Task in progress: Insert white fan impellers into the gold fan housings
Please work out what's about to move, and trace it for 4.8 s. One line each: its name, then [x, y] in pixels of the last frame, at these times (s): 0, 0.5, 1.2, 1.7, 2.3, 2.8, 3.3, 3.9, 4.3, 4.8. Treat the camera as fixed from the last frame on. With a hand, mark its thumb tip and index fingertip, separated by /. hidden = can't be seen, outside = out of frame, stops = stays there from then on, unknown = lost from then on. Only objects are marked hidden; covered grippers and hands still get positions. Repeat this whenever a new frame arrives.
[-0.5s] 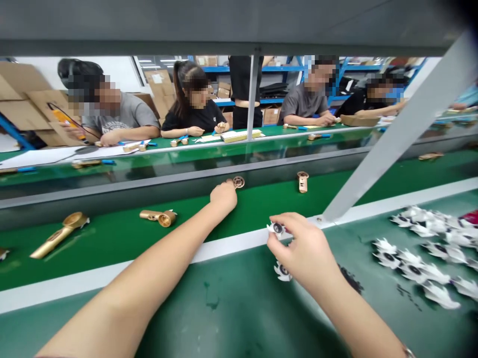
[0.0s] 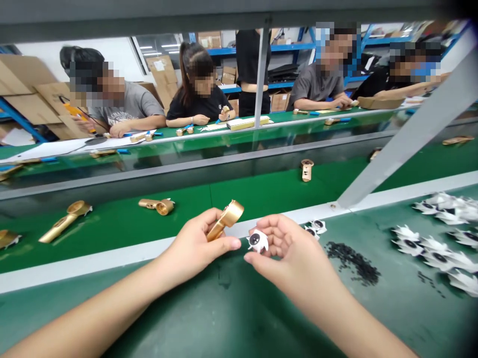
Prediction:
gold fan housing: [228, 217] [237, 218] [245, 233] [247, 236] [224, 202] [177, 208] stops
white fan impeller: [257, 241] [265, 231] [259, 246] [262, 248] [232, 205] [189, 211] stops
white fan impeller: hidden hidden hidden hidden outside outside outside [244, 300] [242, 304] [249, 273]
left hand: [241, 241]/[229, 234] [238, 232]/[231, 230] [232, 245]/[241, 239] [226, 247]/[243, 227] [221, 221]/[219, 200] unknown
right hand: [250, 254]/[252, 232] [251, 241]/[261, 230] [241, 256]/[252, 246] [242, 255]/[272, 207] [271, 223]/[276, 208] [363, 289]/[355, 282] [341, 274]/[342, 288] [245, 297]/[237, 306] [245, 295]/[234, 300] [245, 283]/[234, 260]

